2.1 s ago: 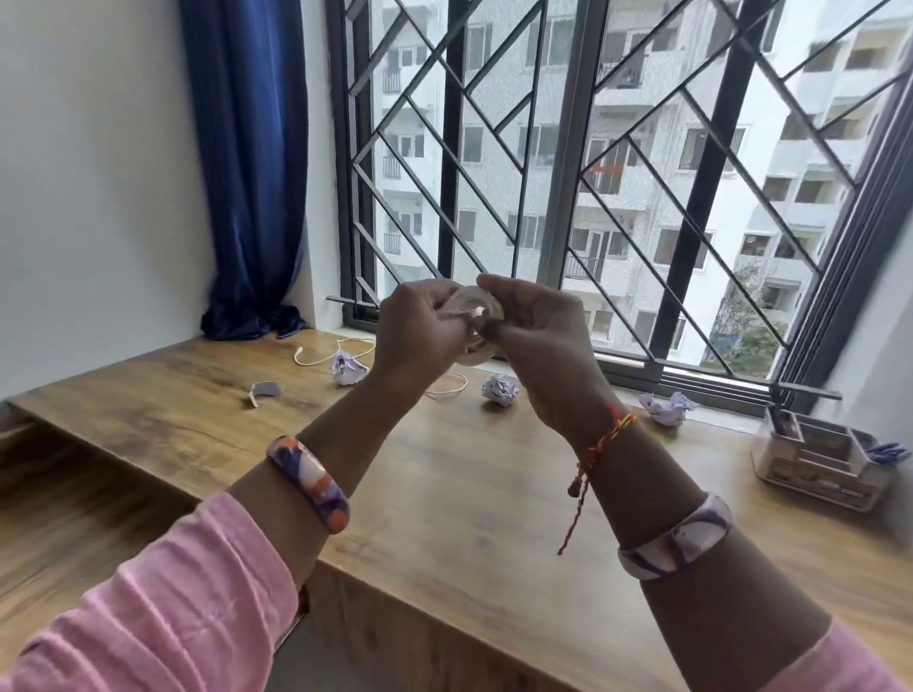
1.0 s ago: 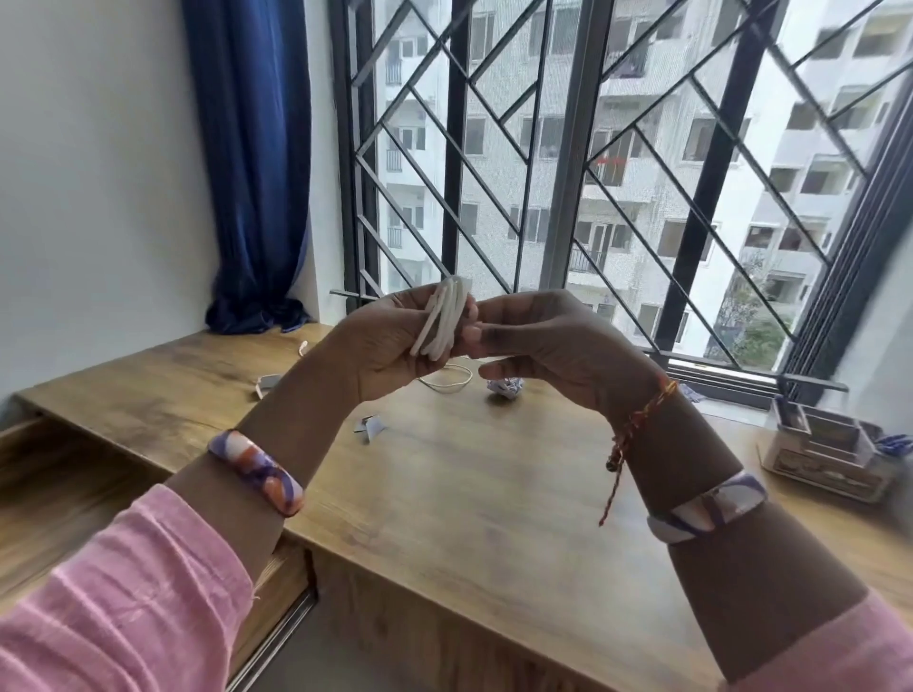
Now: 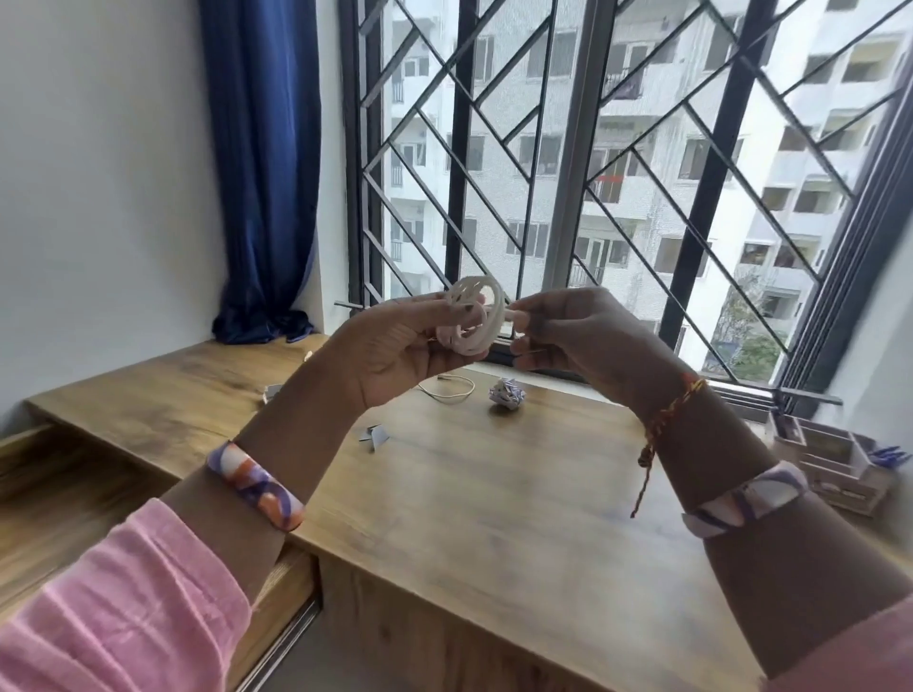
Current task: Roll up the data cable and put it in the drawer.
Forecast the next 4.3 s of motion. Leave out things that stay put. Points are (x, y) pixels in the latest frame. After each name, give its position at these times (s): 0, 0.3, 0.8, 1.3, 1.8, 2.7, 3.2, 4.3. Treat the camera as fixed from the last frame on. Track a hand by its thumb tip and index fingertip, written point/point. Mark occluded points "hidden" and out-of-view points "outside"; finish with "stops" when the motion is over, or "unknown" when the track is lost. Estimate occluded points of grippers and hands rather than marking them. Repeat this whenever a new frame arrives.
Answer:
white coiled data cable: (472, 315) (388, 382) outside outside outside hidden hidden hidden
white data cable: (448, 391) (448, 391) (448, 391) (448, 391) (448, 391) (448, 391) (377, 352) (383, 210)
left hand: (473, 316)/(490, 310) (382, 376)/(388, 378) outside outside outside (254, 395)/(252, 387) (323, 367)/(318, 363) (306, 172)/(310, 175)
right hand: (508, 321)/(497, 321) (433, 357)/(408, 374) (12, 642)/outside outside outside (291, 408)/(294, 399) (407, 376)/(402, 378) (467, 223)/(468, 226)

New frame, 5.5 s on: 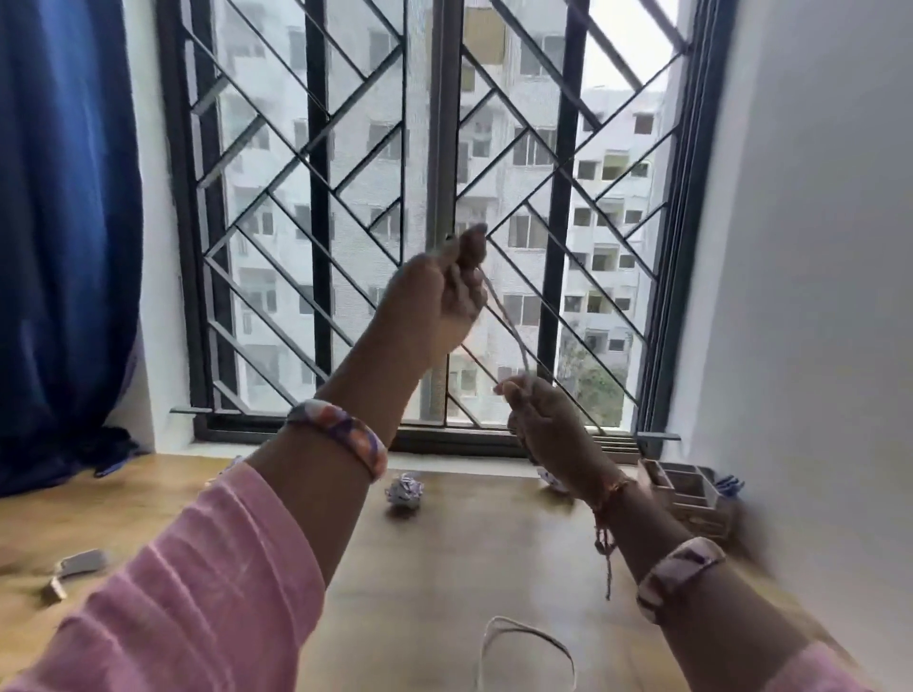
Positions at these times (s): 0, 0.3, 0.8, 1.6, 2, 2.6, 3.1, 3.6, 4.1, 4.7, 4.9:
white data cable: (514, 335) (533, 394) (568, 374) (548, 343) (489, 322) (406, 300) (476, 335) (470, 394) (437, 348) (399, 361) (403, 375)
left hand: (467, 243)/(489, 235) (480, 305)/(477, 298) (520, 331)/(534, 341) (490, 286)/(524, 310) (395, 317)/(398, 335) (370, 273)/(385, 291) (452, 281)/(471, 300) (471, 372)/(470, 400) (442, 341)/(434, 348) (396, 313)/(410, 336) (425, 334)/(418, 372)
right hand: (504, 385)/(498, 405) (540, 409)/(537, 416) (549, 383)/(547, 381) (533, 378)/(542, 381) (516, 398)/(521, 403) (474, 422)/(468, 418) (499, 351)/(499, 348) (488, 360)/(503, 366) (446, 393)/(440, 391) (428, 385)/(421, 386) (416, 362)/(410, 360)

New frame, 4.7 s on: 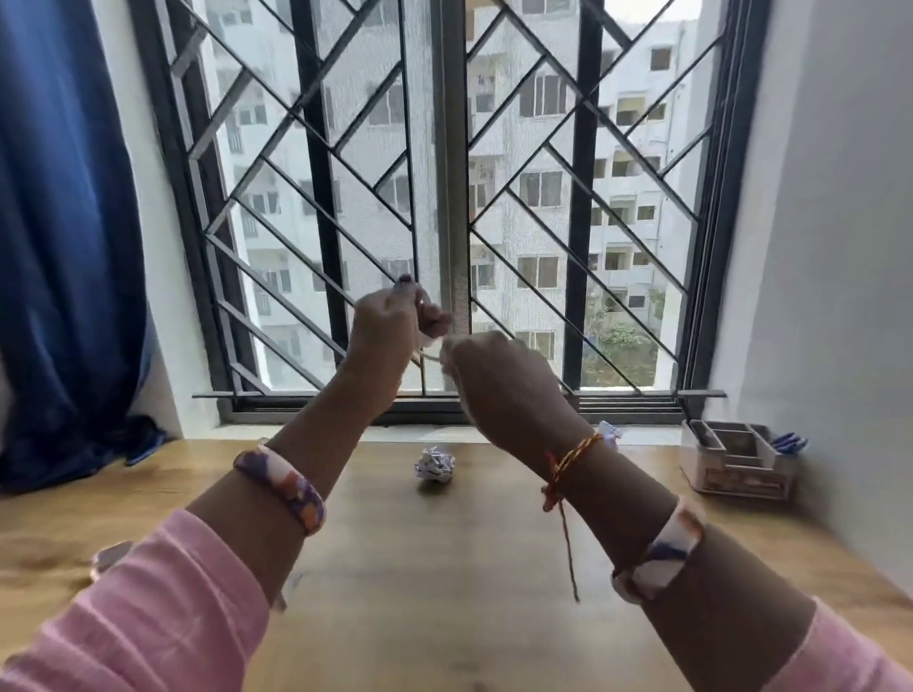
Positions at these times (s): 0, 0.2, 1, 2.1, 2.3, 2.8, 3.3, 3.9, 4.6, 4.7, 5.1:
white data cable: (427, 325) (446, 343) (478, 341) (476, 347) (483, 330) (503, 341) (542, 424) (470, 400) (486, 391) (496, 412) (501, 440)
left hand: (413, 274)/(432, 299) (449, 296)/(444, 340) (484, 331)/(501, 333) (473, 338)/(489, 322) (477, 314)/(487, 306) (510, 346)/(514, 326) (525, 434)/(560, 418) (467, 402)/(469, 389) (480, 356)/(482, 352) (485, 383)/(497, 367) (494, 422)/(500, 409)
right hand: (456, 354)/(447, 356) (442, 328)/(434, 327) (499, 323)/(479, 313) (492, 341)/(487, 323) (491, 323)/(490, 314) (509, 342)/(507, 314) (575, 428)/(557, 366) (488, 384)/(480, 365) (480, 364)/(479, 351) (503, 367)/(486, 391) (501, 413)/(496, 406)

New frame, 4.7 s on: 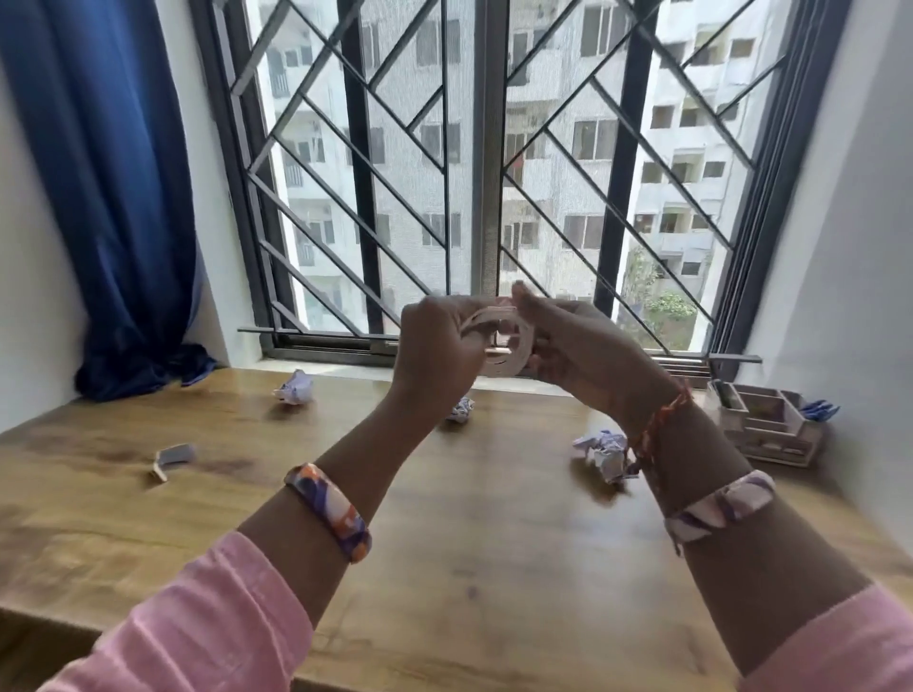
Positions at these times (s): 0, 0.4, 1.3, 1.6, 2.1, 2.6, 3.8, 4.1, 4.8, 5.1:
white data cable: (499, 341) (506, 370) (451, 340) (464, 315) (460, 321) (487, 320) (453, 324) (424, 336) (407, 363) (379, 365)
left hand: (491, 313)/(504, 299) (498, 353)/(506, 342) (450, 341)/(458, 342) (458, 332)/(465, 319) (445, 327)/(447, 331) (497, 336)/(491, 320) (450, 316)/(447, 308) (431, 324)/(428, 319) (419, 355)/(421, 346) (398, 352)/(400, 349)
right hand: (508, 298)/(491, 321) (506, 344)/(502, 339) (472, 348)/(472, 324) (462, 365)/(462, 367) (471, 328)/(469, 310) (493, 311)/(487, 304) (435, 365)/(431, 338) (423, 356)/(408, 351) (442, 384)/(434, 353) (458, 377)/(455, 347)

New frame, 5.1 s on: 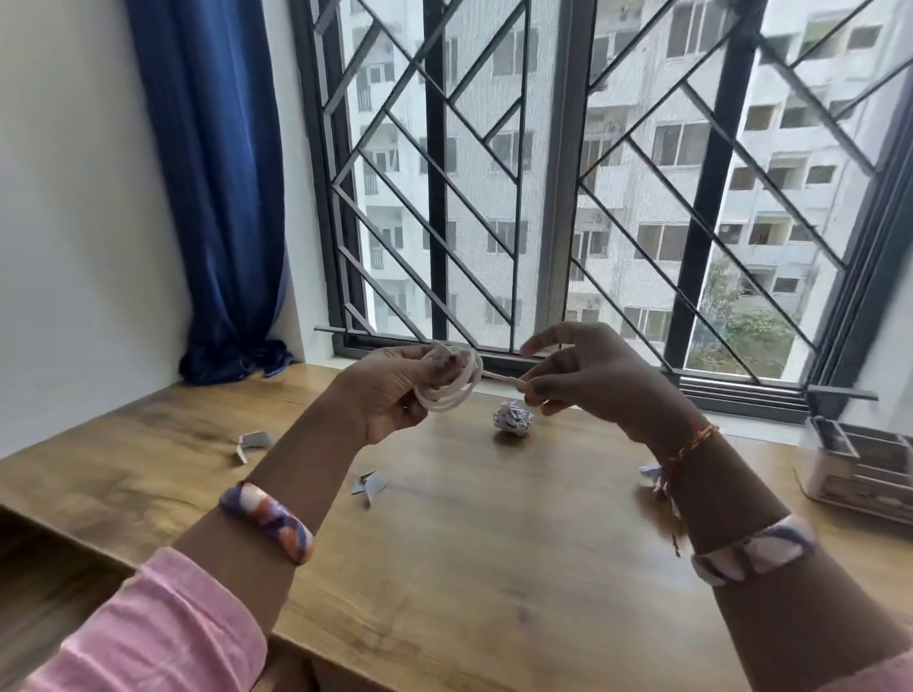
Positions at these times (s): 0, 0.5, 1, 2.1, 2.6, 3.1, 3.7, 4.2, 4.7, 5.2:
white data cable: (448, 377) (424, 410) (110, 620) outside hidden hidden hidden hidden hidden hidden
wooden desk drawer: (60, 585) (60, 585) (60, 585) (60, 585) (60, 585) (60, 585) outside outside outside outside
left hand: (465, 364)/(467, 360) (437, 392)/(428, 394) (169, 564)/(177, 566) outside outside outside outside outside outside (22, 667)/(50, 616)
right hand: (523, 392)/(521, 362) (427, 410)/(416, 393) (199, 568)/(199, 571) outside outside outside unknown

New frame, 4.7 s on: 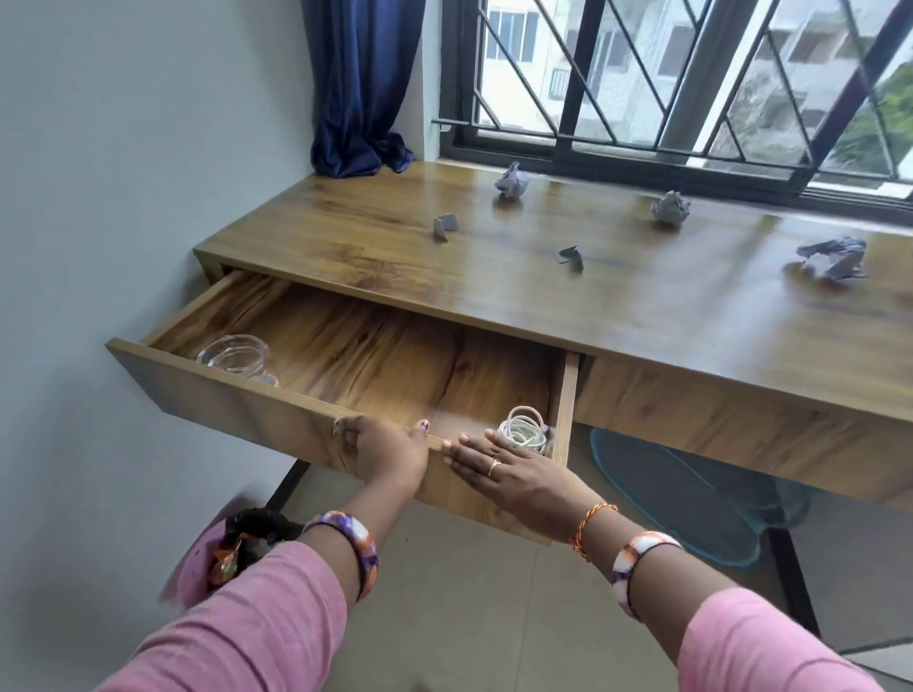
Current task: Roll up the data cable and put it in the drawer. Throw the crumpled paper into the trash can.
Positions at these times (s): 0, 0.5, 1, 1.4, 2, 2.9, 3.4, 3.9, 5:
wooden desk drawer: (357, 392) (370, 371) (368, 375) (376, 370) (376, 339) hidden hidden hidden hidden
folded gray paper scrap: (445, 225) (445, 225) (445, 225) (445, 225) (445, 225) (452, 224) (524, 230) (535, 240) (473, 187)
folded gray paper scrap: (571, 257) (571, 257) (571, 257) (571, 257) (571, 257) (571, 257) (571, 257) (567, 259) (473, 193)
left hand: (420, 423)/(339, 422) (396, 359)/(395, 331) (398, 373)/(431, 289) (410, 361)/(425, 301) (399, 329)/(421, 306) (465, 224)/(441, 206) (519, 217)/(524, 208) (536, 230)/(543, 228) (479, 171)/(482, 174)
right hand: (501, 477)/(453, 452) (523, 405)/(476, 375) (516, 410)/(516, 323) (530, 368)/(512, 304) (546, 346)/(520, 336) (544, 252)/(560, 243) (567, 203)/(563, 227) (567, 257)/(568, 254) (507, 185)/(510, 182)

